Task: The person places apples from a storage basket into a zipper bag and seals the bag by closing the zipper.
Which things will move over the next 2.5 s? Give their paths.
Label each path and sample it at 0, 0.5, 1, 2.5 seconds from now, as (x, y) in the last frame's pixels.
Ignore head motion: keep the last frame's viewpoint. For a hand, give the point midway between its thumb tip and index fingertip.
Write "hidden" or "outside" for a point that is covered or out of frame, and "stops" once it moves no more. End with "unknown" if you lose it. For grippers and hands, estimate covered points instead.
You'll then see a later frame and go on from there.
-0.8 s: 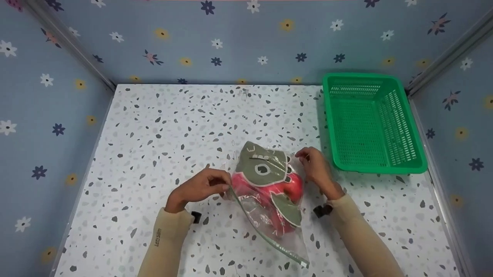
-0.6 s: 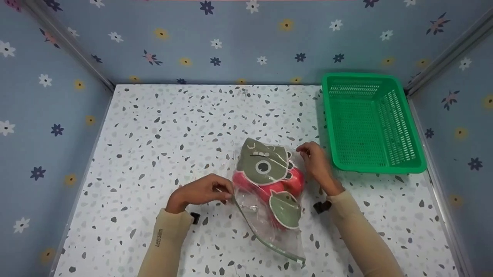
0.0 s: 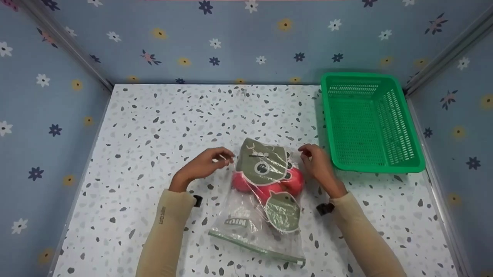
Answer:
clear zipper bag with green dinosaur print containing red apples: (263, 200) (264, 199) (266, 196) (269, 159)
left hand: (227, 158) (240, 135) (235, 139) (233, 108)
right hand: (295, 150) (300, 155) (296, 146) (296, 109)

